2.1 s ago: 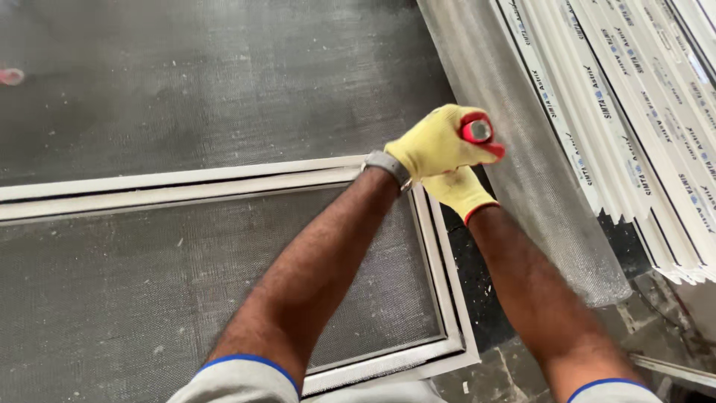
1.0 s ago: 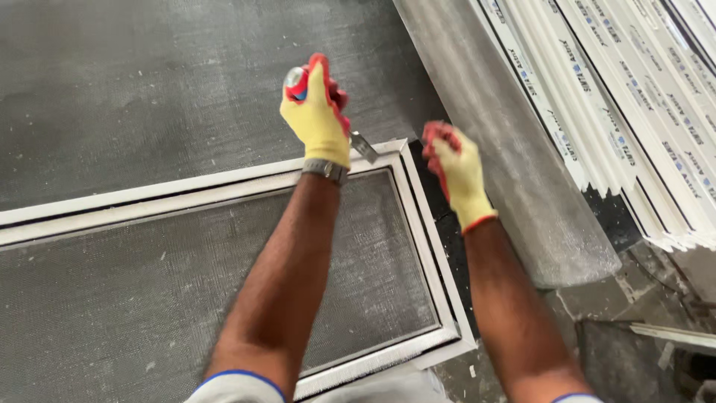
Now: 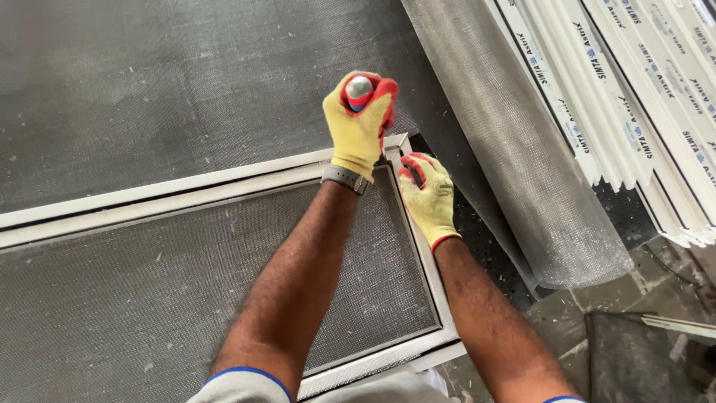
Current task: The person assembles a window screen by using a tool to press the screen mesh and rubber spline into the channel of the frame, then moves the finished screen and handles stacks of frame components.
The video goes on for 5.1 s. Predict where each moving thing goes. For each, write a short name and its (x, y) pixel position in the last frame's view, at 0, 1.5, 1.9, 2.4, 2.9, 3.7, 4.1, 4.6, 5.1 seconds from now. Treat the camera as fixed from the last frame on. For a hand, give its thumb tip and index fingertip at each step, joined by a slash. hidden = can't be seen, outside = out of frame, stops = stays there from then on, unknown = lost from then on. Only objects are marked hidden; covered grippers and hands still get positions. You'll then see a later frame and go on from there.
chisel with blue and red handle: (360, 98) (328, 137) (318, 191) (327, 200) (325, 168) (333, 153) (336, 160) (344, 152) hidden
left hand: (393, 86)/(385, 88) (327, 135)/(307, 108) (303, 214)/(299, 187) (315, 210)/(319, 206) (310, 163)/(323, 161) (322, 138)/(329, 141) (328, 153)/(332, 152) (347, 143)/(349, 149) (410, 123)/(403, 118)
right hand: (403, 173)/(405, 162) (416, 193)/(423, 173) (409, 197)/(417, 181) (409, 196)/(417, 183) (408, 194)/(417, 182) (406, 200)/(413, 182) (407, 200)/(413, 183) (403, 199)/(411, 183) (399, 203)/(408, 185)

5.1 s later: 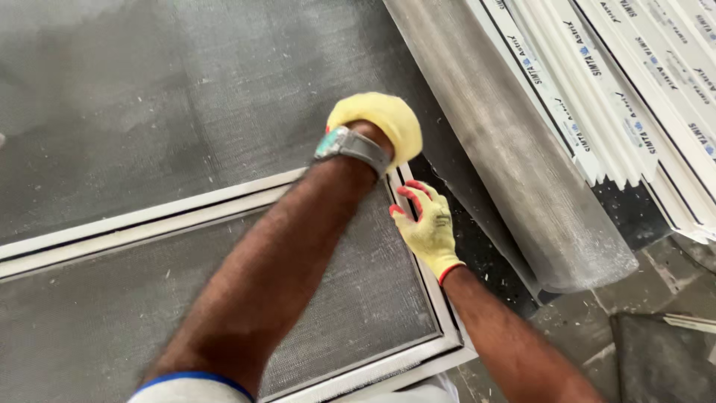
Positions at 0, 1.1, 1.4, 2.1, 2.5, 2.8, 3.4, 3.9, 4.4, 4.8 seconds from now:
chisel with blue and red handle: hidden (339, 168) (346, 165) (346, 193) (361, 188) (369, 140) (417, 138) (370, 122) (333, 160) (351, 155)
left hand: (399, 131)/(393, 126) (309, 127)/(319, 138) (304, 122)/(320, 138) (329, 172)/(342, 181) (343, 163)/(358, 176) (369, 131)/(379, 143) (451, 125)/(432, 125) (385, 92)/(377, 98) (337, 132)/(327, 139) (362, 134)/(357, 138)
right hand: (393, 210)/(401, 192) (394, 205)/(401, 191) (395, 206)/(402, 190) (395, 207)/(402, 191) (394, 207)/(402, 191) (393, 209)/(402, 193) (411, 33)/(406, 5) (452, 158)/(446, 148) (419, 215)/(421, 199) (418, 215)/(419, 199)

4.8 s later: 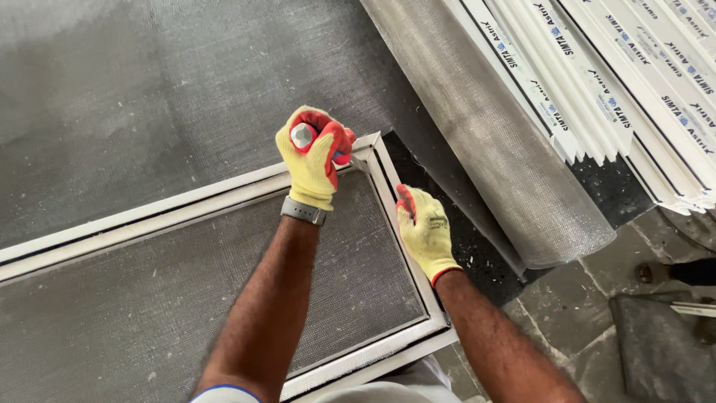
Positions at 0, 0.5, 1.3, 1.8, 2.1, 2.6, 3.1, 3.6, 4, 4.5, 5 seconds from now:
chisel with blue and red handle: (324, 147) (332, 139) (328, 119) (328, 139) (322, 143) (339, 109) (434, 159) (436, 136) (435, 129) stops
left hand: (334, 125)/(330, 129) (342, 111)/(336, 117) (324, 70)/(323, 76) (338, 113)/(333, 117) (311, 113)/(311, 115) (360, 101)/(358, 98) (358, 155)/(335, 132) (355, 148)/(327, 142) stops
right hand: (400, 206)/(401, 189) (398, 206)/(401, 187) (397, 207)/(400, 187) (397, 206)/(401, 186) (397, 204)/(401, 186) (381, 187)/(399, 163) (387, 150)/(385, 149) (387, 141)/(388, 142) stops

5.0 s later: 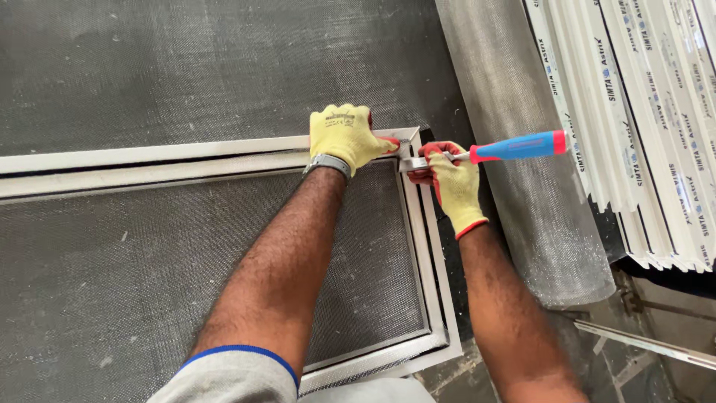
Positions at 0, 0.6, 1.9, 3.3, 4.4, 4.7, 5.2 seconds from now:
chisel with blue and red handle: (482, 153) (474, 147) (469, 110) (482, 137) (472, 149) (472, 150) (468, 109)
left hand: (401, 148)/(366, 132) (402, 147)/(367, 129) (403, 149)/(369, 129) (405, 149)/(371, 131) (404, 144)/(370, 128) (403, 146)/(370, 130) (483, 145)/(487, 89)
right hand: (430, 148)/(427, 149) (418, 145)/(416, 147) (414, 132)/(414, 138) (425, 140)/(421, 143) (416, 142)/(416, 145) (416, 145)/(416, 150) (422, 139)/(420, 137)

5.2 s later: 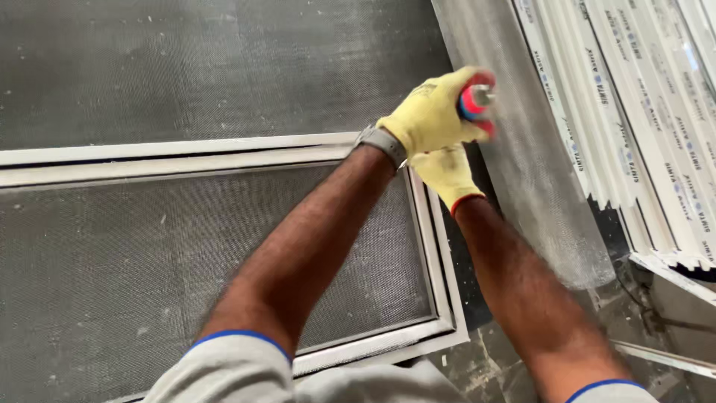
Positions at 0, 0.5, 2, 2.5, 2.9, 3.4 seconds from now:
chisel with blue and red handle: (470, 105) hidden (453, 106) (459, 116) (418, 133) outside
left hand: (483, 135)/(485, 84) (485, 132)/(501, 111) (480, 122)/(476, 99) (476, 144)/(475, 118) (452, 155)/(448, 120) outside
right hand: (428, 136)/(427, 134) (477, 11)/outside (418, 144)/(421, 121) (514, 43)/(529, 13) (468, 115)/(495, 67) (423, 347)/(422, 332)

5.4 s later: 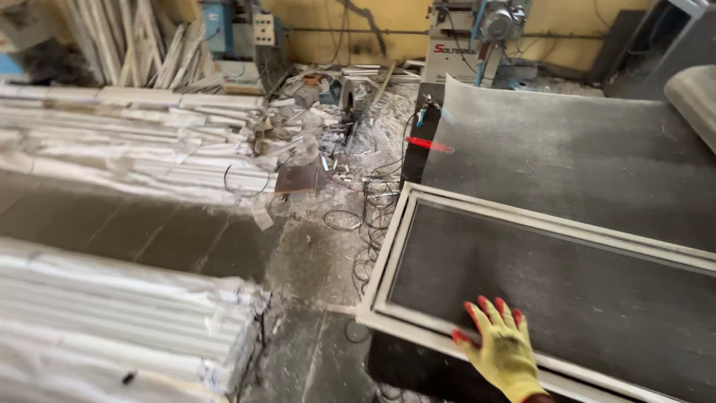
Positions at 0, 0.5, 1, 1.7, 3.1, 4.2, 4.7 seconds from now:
chisel with blue and red handle: hidden (302, 241) (356, 156) (395, 135) (395, 135) hidden hidden
white-framed mesh window screen: (576, 305) (576, 305) (576, 305) (496, 275) (524, 320) outside outside
left hand: (269, 377)/(273, 370) (300, 246)/(305, 247) (339, 162)/(348, 168) (381, 189)/(381, 165) (388, 218)/(387, 207) outside outside
right hand: (457, 335)/(472, 300) (458, 328)/(475, 302) (404, 327)/(414, 321) (365, 383)/(377, 382) (394, 397)/outside outside outside

